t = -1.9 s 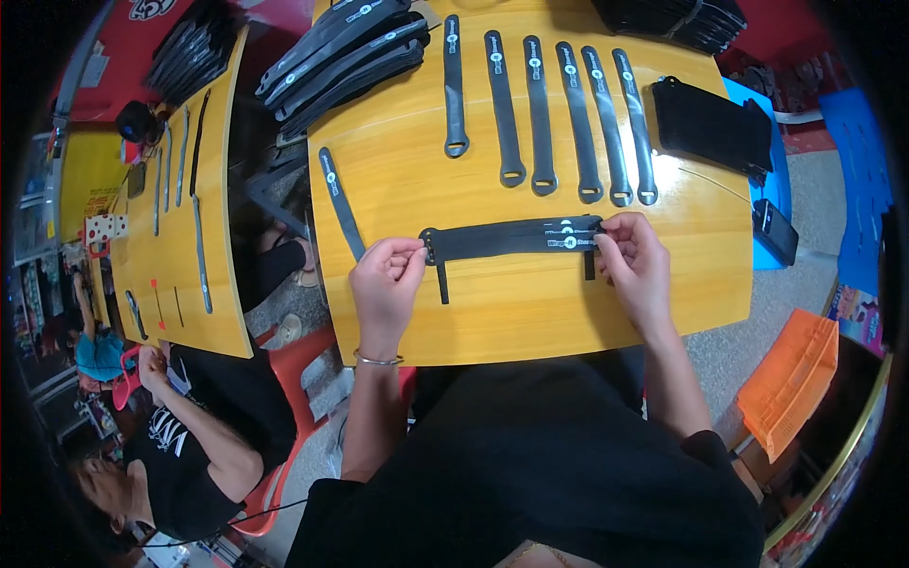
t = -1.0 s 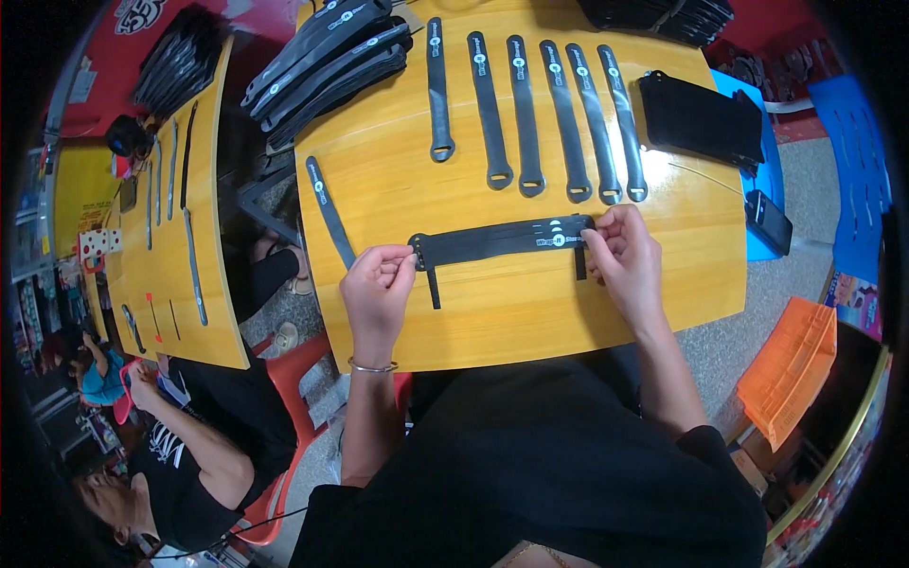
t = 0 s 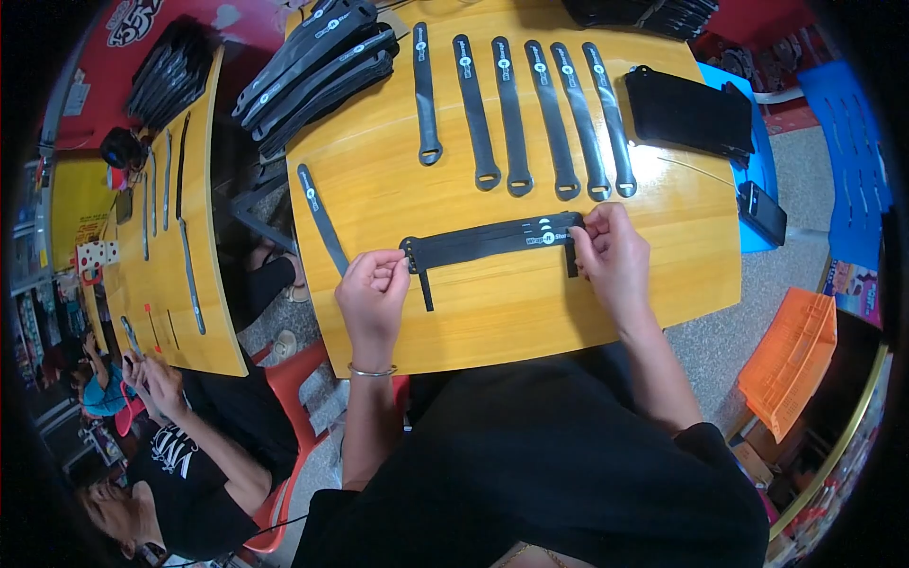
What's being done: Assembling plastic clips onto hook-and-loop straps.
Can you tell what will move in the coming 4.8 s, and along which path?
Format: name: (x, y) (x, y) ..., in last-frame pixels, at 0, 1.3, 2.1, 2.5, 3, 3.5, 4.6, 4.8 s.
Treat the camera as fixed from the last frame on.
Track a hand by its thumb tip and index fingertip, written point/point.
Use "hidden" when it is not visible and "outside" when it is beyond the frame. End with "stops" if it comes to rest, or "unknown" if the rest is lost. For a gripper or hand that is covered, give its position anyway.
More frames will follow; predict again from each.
black hook-and-loop strap with white logo: (321, 222) (321, 222) (324, 227) (403, 268) (509, 308) (504, 263) (497, 253) (497, 253)
left hand: (405, 259)/(403, 254) (486, 289)/(468, 234) (323, 282)/(309, 273) (373, 338)/(368, 325) (434, 326)/(439, 303) (411, 273)/(408, 264) (412, 265)/(407, 259) (412, 265)/(409, 261)
right hand: (578, 226)/(594, 220) (505, 306)/(521, 237) (569, 281)/(566, 259) (474, 368)/(444, 317) (575, 294)/(564, 286) (583, 253)/(577, 239) (582, 237)/(585, 232) (582, 237)/(585, 231)

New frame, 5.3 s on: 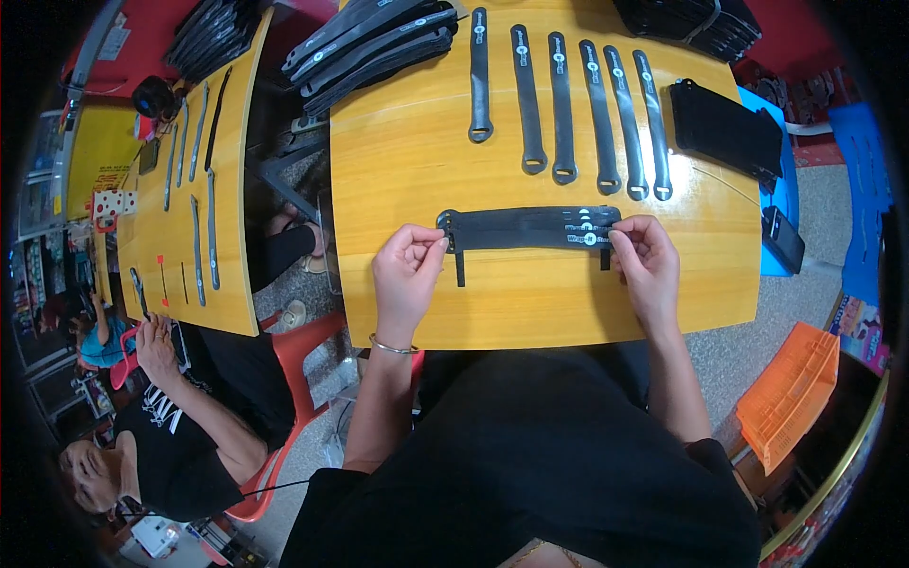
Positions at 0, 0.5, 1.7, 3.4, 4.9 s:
left hand: (447, 239)/(444, 236) (447, 239)/(444, 236) (446, 237)/(442, 236) (443, 239)/(441, 236) (521, 285)/(520, 231)
right hand: (616, 230)/(621, 227) (616, 229)/(622, 226) (615, 225)/(627, 216) (616, 225)/(629, 214) (558, 276)/(567, 229)

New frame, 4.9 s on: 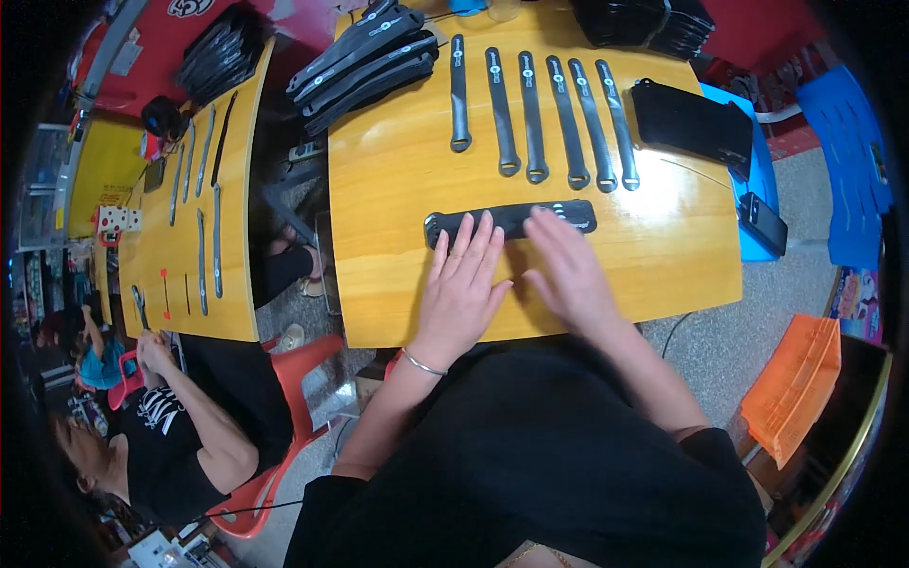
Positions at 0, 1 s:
left hand: (505, 279)/(500, 226) (464, 123)/(445, 113)
right hand: (539, 268)/(542, 221) (588, 267)/(602, 234)

